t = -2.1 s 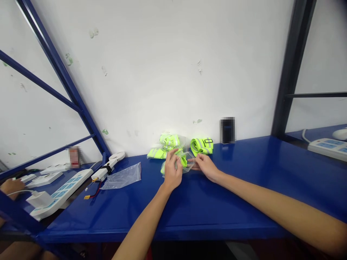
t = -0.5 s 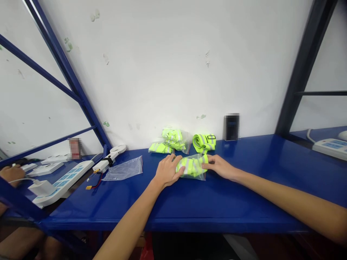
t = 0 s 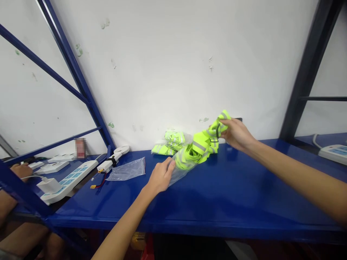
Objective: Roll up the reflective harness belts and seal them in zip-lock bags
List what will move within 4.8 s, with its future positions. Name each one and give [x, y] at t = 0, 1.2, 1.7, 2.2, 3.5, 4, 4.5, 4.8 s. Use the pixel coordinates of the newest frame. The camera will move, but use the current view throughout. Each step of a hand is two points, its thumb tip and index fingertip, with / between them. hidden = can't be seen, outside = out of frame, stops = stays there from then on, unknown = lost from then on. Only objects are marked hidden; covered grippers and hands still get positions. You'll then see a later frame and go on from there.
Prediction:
neon reflective harness belt: [200, 146] [227, 150] [234, 153] stops
clear zip-lock bag: [179, 170] [129, 170] stops
neon reflective harness belt: [175, 137] [175, 137] [175, 137] [174, 137] [185, 157] [181, 160] stops
clear zip-lock bag: [177, 138] [177, 138] [177, 138] [178, 139] [188, 159] [184, 161] [181, 160] [182, 159]
left hand: [173, 161]/[174, 168] [129, 170]/[125, 164] [130, 155]/[130, 153] [182, 158]/[185, 156] [177, 152]/[180, 153] [175, 154]/[169, 151] [171, 152]/[168, 151] [170, 151]/[167, 148]
right hand: [218, 121]/[215, 122] [203, 154]/[199, 149] [199, 146]/[200, 148] [185, 138]/[183, 140] unknown

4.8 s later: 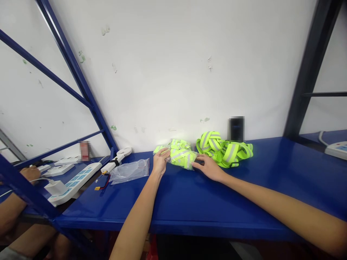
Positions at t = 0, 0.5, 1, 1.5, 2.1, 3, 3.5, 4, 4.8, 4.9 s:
neon reflective harness belt: [182, 159] [191, 164] [215, 111] [207, 134] [212, 134] stops
clear zip-lock bag: [183, 160] [181, 169] [124, 163] [129, 176] [128, 165] [138, 164] [134, 168] stops
neon reflective harness belt: [179, 144] [179, 144] [179, 144] [179, 144] [179, 145] [178, 164] [179, 165] [182, 166] [185, 163] [187, 164]
clear zip-lock bag: [181, 144] [181, 144] [181, 144] [181, 144] [181, 145] [181, 163] [185, 165] [188, 167] [189, 160] [191, 164]
left hand: [171, 152]/[168, 149] [180, 165]/[176, 158] [111, 159]/[98, 151] [127, 176]/[127, 172] [117, 157]/[118, 156] [151, 148]/[150, 146] [199, 166]/[194, 165] [196, 164]/[195, 168] [181, 153]/[183, 155] [179, 153]/[179, 152]
right hand: [192, 163]/[192, 163] [195, 161]/[194, 159] [221, 110]/[224, 109] [209, 124]/[208, 121] [188, 154]/[185, 145] [196, 158]/[194, 159] [194, 162]/[198, 166] [195, 160]/[197, 165] [196, 157]/[199, 158] [197, 160]/[200, 160]

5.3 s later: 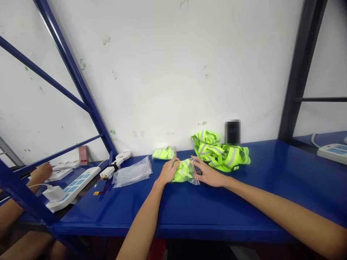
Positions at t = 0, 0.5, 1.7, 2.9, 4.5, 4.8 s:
neon reflective harness belt: [183, 171] [182, 177] [191, 128] [183, 147] [186, 155] [186, 155]
clear zip-lock bag: [187, 172] [185, 177] [184, 177] [134, 170] stops
left hand: [179, 162]/[180, 163] [176, 160]/[179, 167] [180, 168]/[179, 170] [131, 164]/[131, 162] [181, 177]/[183, 171] [210, 184]/[208, 173]
right hand: [191, 177]/[186, 166] [190, 190]/[186, 167] [196, 93]/[195, 91] [183, 136]/[183, 130] unknown

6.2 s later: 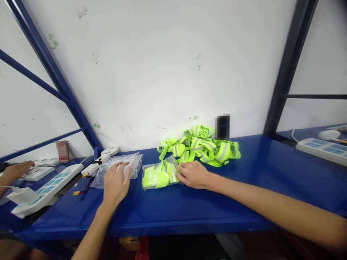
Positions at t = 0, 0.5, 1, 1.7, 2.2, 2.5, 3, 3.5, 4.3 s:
neon reflective harness belt: [160, 176] [155, 175] [155, 175] [155, 176] [154, 176] [156, 174] [165, 178] [167, 180] [187, 177]
clear zip-lock bag: [162, 174] [162, 176] [162, 176] [162, 176] [162, 176] [162, 174] [167, 178] [168, 180] [107, 175]
left hand: [131, 169]/[131, 164] [179, 166]/[178, 160] [173, 170]/[178, 164] [174, 170]/[176, 168] [172, 174]/[173, 171] [169, 171]/[172, 168] [158, 165]/[160, 161] [161, 172]/[163, 170] [99, 170]/[101, 171]
right hand: [177, 173]/[182, 174] [179, 171]/[180, 175] [177, 168]/[181, 174] [176, 169]/[177, 174] [179, 170]/[179, 173] [180, 169]/[178, 167] [174, 174]/[174, 174] [172, 182]/[181, 181] [197, 156]/[199, 157]

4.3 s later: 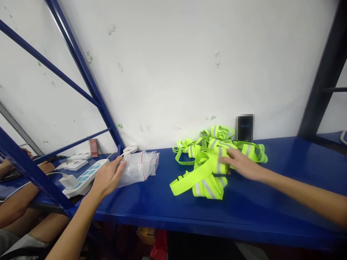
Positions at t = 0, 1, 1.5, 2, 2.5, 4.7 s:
neon reflective harness belt: [206, 177] [199, 172] [193, 161] [198, 152] [198, 158] [198, 166]
left hand: [126, 164]/[126, 165] [193, 187]/[192, 167] [184, 150]/[185, 146] [202, 173]/[203, 175] [192, 156]/[195, 142] [180, 143]/[189, 145]
right hand: [217, 156]/[219, 157] [213, 187]/[201, 164] [203, 172]/[192, 160] [197, 140]/[195, 128] [206, 141]/[202, 136] [202, 149]/[206, 140]

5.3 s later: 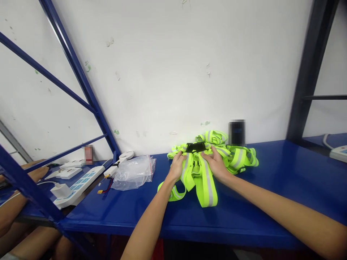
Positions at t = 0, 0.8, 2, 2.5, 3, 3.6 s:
neon reflective harness belt: [195, 170] [195, 170] [197, 170] [195, 169] [194, 169] [196, 155]
right hand: [201, 153]/[206, 144] [202, 156]/[198, 153] [200, 156]/[198, 143] [199, 156]/[191, 147] [202, 154]/[194, 145] [199, 147]/[196, 137]

